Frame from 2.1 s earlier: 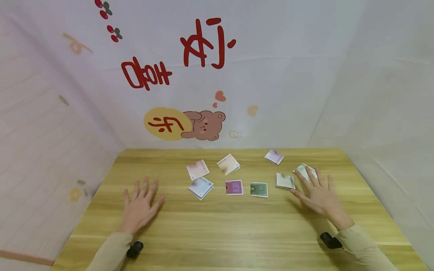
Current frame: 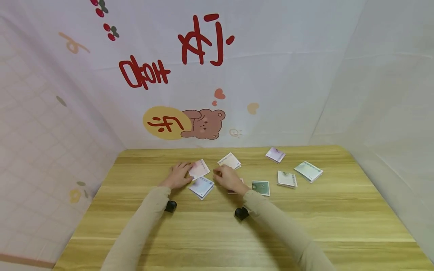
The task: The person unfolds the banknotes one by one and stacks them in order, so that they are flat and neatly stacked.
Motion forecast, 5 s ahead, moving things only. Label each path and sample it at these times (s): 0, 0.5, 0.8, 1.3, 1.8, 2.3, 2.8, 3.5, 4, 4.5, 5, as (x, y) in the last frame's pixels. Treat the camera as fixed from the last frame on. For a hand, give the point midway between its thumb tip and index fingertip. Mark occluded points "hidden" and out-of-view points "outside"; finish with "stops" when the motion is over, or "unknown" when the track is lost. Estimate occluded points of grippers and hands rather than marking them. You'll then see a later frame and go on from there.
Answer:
pink 100 banknote: (199, 169) (199, 170) (199, 170) (199, 168) (202, 165) (212, 168) (223, 184) (231, 187) (234, 189) (235, 197) (231, 205)
left hand: (193, 172) (194, 172) (195, 173) (197, 174) (201, 170) (209, 172) (215, 183) (211, 186) (212, 192) (211, 201) (209, 211)
right hand: (213, 174) (208, 173) (207, 171) (204, 168) (206, 166) (215, 167) (230, 182) (250, 184) (255, 186) (254, 194) (249, 202)

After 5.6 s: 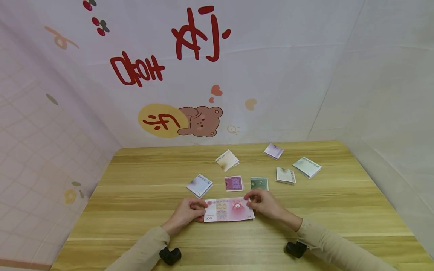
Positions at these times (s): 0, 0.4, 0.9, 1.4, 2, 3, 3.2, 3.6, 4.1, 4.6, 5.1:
light green 50 banknote: (307, 167) (307, 167) (307, 167) (307, 167) (307, 167) (305, 169) (306, 172) (307, 173) (308, 174) (309, 179) (311, 184)
pale olive folded banknote: (285, 175) (285, 175) (285, 175) (285, 175) (285, 175) (285, 175) (285, 175) (285, 172) (280, 167) stops
left hand: (207, 212) (207, 212) (209, 209) (213, 200) (229, 193) (279, 194) (288, 191) (301, 187) (304, 180) (309, 183) (308, 188)
right hand: (247, 203) (248, 205) (253, 204) (275, 199) (308, 181) (313, 174) (314, 176) (315, 178) (316, 178) (316, 182) (318, 182)

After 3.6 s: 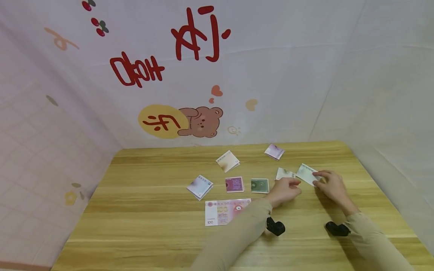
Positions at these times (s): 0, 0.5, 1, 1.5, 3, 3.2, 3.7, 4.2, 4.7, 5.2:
light green 50 banknote: (308, 174) (309, 175) (310, 180) (312, 185) (286, 188) (283, 189) (274, 189) (269, 190) (265, 192) (261, 197)
left hand: (302, 188) (305, 181) (311, 184) (309, 189) (283, 195) (282, 195) (278, 195) (261, 188) (248, 194) (240, 198)
right hand: (316, 179) (317, 179) (317, 183) (320, 183) (299, 191) (296, 192) (285, 194) (283, 190) (286, 193) (283, 194)

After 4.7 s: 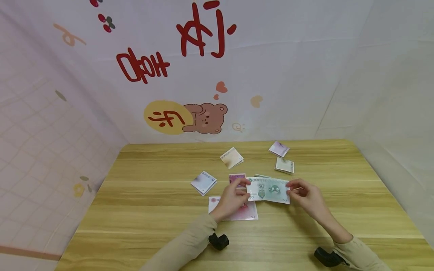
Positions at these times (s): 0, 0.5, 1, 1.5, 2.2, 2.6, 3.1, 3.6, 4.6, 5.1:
light green 50 banknote: (269, 190) (264, 195) (253, 197) (243, 201) (233, 207) stops
left hand: (252, 191) (244, 195) (232, 197) (223, 200) (213, 208) (212, 208) (212, 207) (212, 208) (211, 197) (214, 181)
right hand: (290, 191) (286, 192) (275, 195) (263, 200) (253, 205) (253, 205) (252, 204) (251, 205) (254, 196) (250, 178)

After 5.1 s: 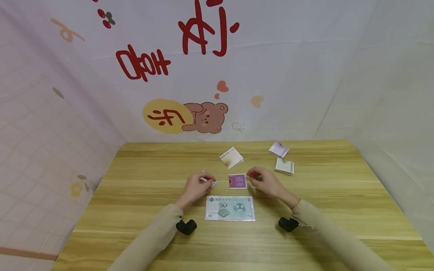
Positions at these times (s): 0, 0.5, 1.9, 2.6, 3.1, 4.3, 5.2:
tan 20 banknote: (231, 157) (231, 157) (231, 163) (233, 165) (237, 172) (243, 176) (241, 181)
left hand: (214, 182) (220, 171) (225, 162) (225, 164) (229, 170) (243, 175) (238, 173)
right hand: (250, 179) (246, 165) (239, 168) (243, 163) (246, 170) (246, 175) (248, 180)

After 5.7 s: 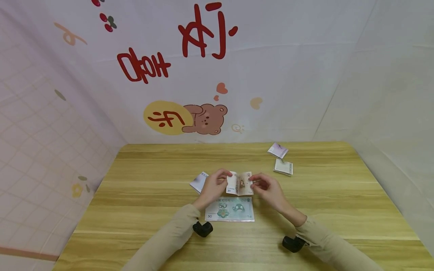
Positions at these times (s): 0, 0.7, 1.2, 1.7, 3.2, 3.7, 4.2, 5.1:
tan 20 banknote: (239, 184) (238, 188) (234, 192) (231, 202) (229, 208) stops
left hand: (229, 179) (219, 183) (213, 189) (211, 199) (210, 205) (209, 205) (205, 205) (190, 184)
right hand: (252, 184) (257, 188) (254, 193) (252, 201) (248, 206) (247, 206) (246, 206) (228, 190)

